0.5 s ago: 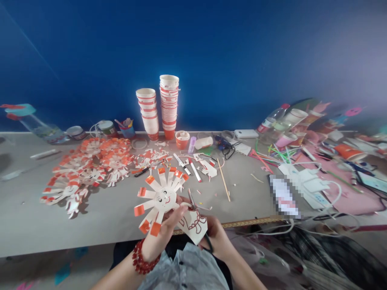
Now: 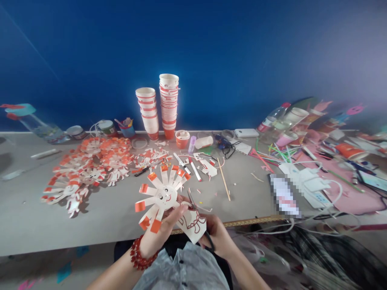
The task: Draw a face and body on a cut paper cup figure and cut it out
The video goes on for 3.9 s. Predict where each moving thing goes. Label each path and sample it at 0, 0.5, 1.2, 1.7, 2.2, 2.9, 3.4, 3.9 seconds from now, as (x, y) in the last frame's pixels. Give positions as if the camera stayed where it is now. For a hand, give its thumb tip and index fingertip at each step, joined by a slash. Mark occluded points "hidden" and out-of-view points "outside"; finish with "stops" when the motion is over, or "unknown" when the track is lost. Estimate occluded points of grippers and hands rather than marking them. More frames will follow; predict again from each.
paper cup figure with orange-tipped hair: (169, 200) (170, 197) (172, 192) (168, 192) (174, 198) (174, 200) (175, 199) (169, 195)
black-handled scissors: (196, 209) (198, 215) (198, 218) (208, 226) (216, 235) (217, 238) (217, 231) (222, 216)
left hand: (184, 204)/(185, 206) (186, 202)/(190, 205) (185, 200)/(187, 201) (182, 199)/(183, 200) (189, 211)/(187, 211) (191, 213)/(187, 213) (192, 211)/(187, 212) (183, 200)/(184, 201)
right hand: (188, 237)/(196, 237) (188, 237)/(199, 239) (188, 232)/(202, 236) (208, 243)/(214, 247) (217, 254)/(234, 257) (217, 255)/(234, 254) (215, 250)/(237, 237) (214, 239)/(217, 229)

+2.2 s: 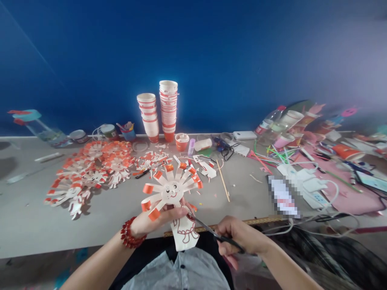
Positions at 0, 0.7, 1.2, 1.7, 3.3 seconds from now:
paper cup figure with orange-tipped hair: (174, 197) (174, 199) (174, 198) (169, 195) (172, 207)
black-handled scissors: (215, 234) (216, 238) (217, 231) (221, 215) (205, 188)
left hand: (188, 210)/(186, 210) (190, 211)/(187, 212) (191, 210)/(187, 211) (182, 200)/(184, 201) (145, 179)/(160, 182)
right hand: (216, 252)/(232, 256) (216, 254)/(233, 253) (214, 249)/(236, 237) (213, 237)/(216, 228) (202, 204)/(201, 197)

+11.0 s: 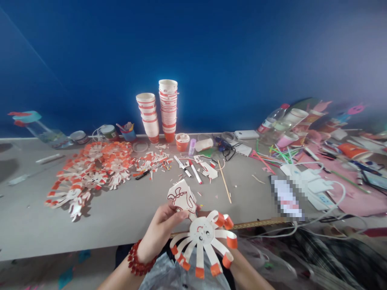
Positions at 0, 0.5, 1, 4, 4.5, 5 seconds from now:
paper cup figure with orange-tipped hair: (199, 229) (199, 228) (185, 224) (155, 195) (159, 197) (163, 199)
black-handled scissors: hidden hidden hidden (197, 236) (200, 233) (196, 226)
left hand: (189, 211)/(194, 208) (189, 208)/(194, 209) (184, 207)/(184, 211) (167, 211)/(171, 200) unknown

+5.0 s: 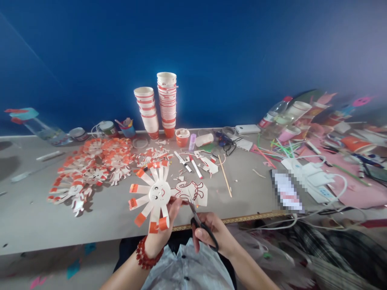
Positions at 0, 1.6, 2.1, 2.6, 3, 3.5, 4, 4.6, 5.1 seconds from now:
paper cup figure with orange-tipped hair: (164, 193) (167, 197) (168, 195) (169, 190) (170, 185) (172, 183) stops
black-handled scissors: (197, 220) (199, 220) (201, 221) (201, 222) (201, 228) (207, 232) stops
left hand: (168, 208)/(180, 197) (183, 218)/(182, 201) (175, 209)/(184, 197) unknown
right hand: (197, 231)/(196, 238) (197, 231)/(202, 237) (198, 233)/(203, 237) (199, 233)/(206, 241) (201, 240)/(205, 253) (209, 242)/(218, 262) (207, 244)/(218, 268) (207, 246)/(218, 264) (206, 247)/(215, 259)

